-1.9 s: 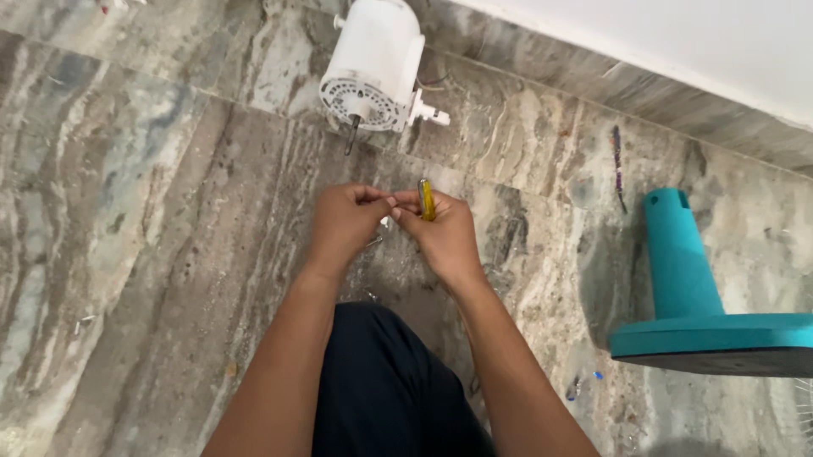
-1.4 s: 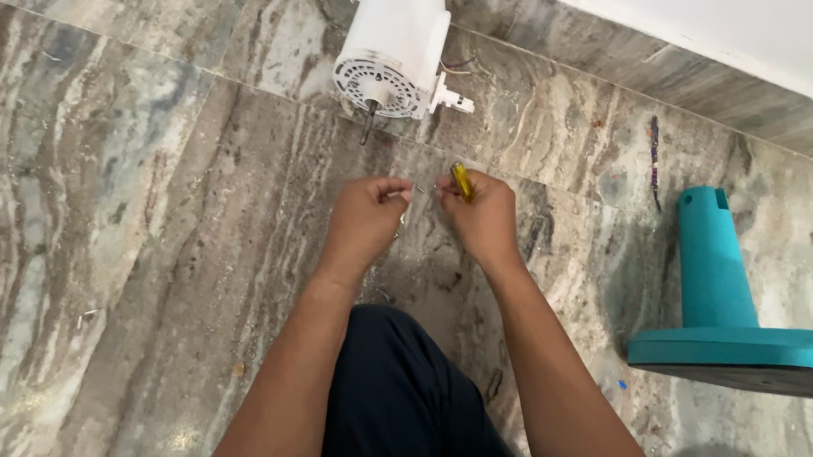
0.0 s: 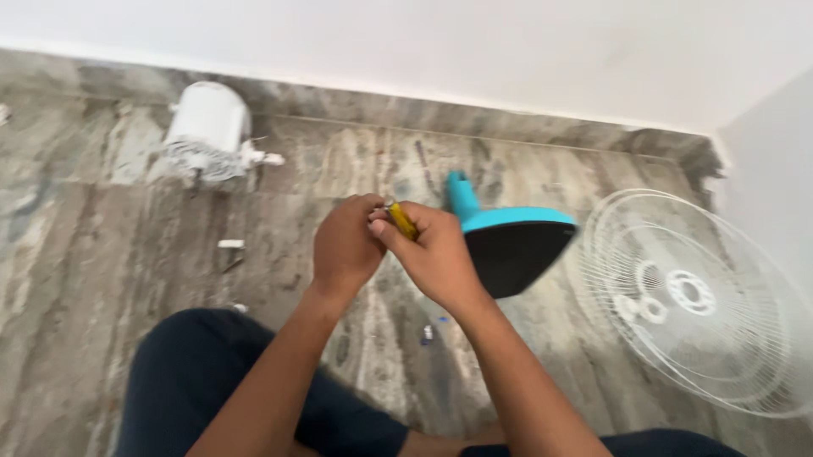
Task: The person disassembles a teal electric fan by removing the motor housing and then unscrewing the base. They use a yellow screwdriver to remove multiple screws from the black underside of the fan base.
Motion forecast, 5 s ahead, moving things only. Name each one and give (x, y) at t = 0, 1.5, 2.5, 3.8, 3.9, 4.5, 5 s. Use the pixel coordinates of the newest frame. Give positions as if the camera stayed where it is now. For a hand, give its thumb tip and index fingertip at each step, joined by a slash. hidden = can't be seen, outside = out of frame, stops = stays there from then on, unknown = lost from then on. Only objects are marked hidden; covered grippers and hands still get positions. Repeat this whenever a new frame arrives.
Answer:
yellow screwdriver: (403, 222) (628, 188) (581, 166) stops
teal fan base with black underside: (508, 248) (540, 276) (541, 287) stops
left hand: (385, 215)/(385, 200) (536, 220)/(538, 171) (509, 216)/(504, 196) (522, 208)/(517, 184) stops
right hand: (377, 225)/(379, 223) (603, 194)/(679, 164) (553, 179)/(632, 133) (551, 179)/(627, 143) (556, 175)/(632, 140) stops

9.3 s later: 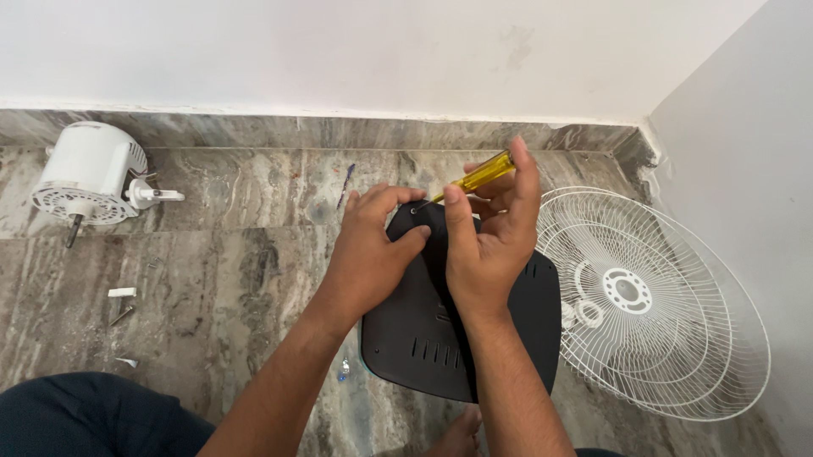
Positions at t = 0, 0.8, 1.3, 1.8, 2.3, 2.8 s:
right hand: (457, 189)/(517, 142) (448, 189)/(514, 143) (439, 192)/(494, 146) (439, 195)/(499, 142) (440, 196)/(497, 146) (450, 193)/(509, 147)

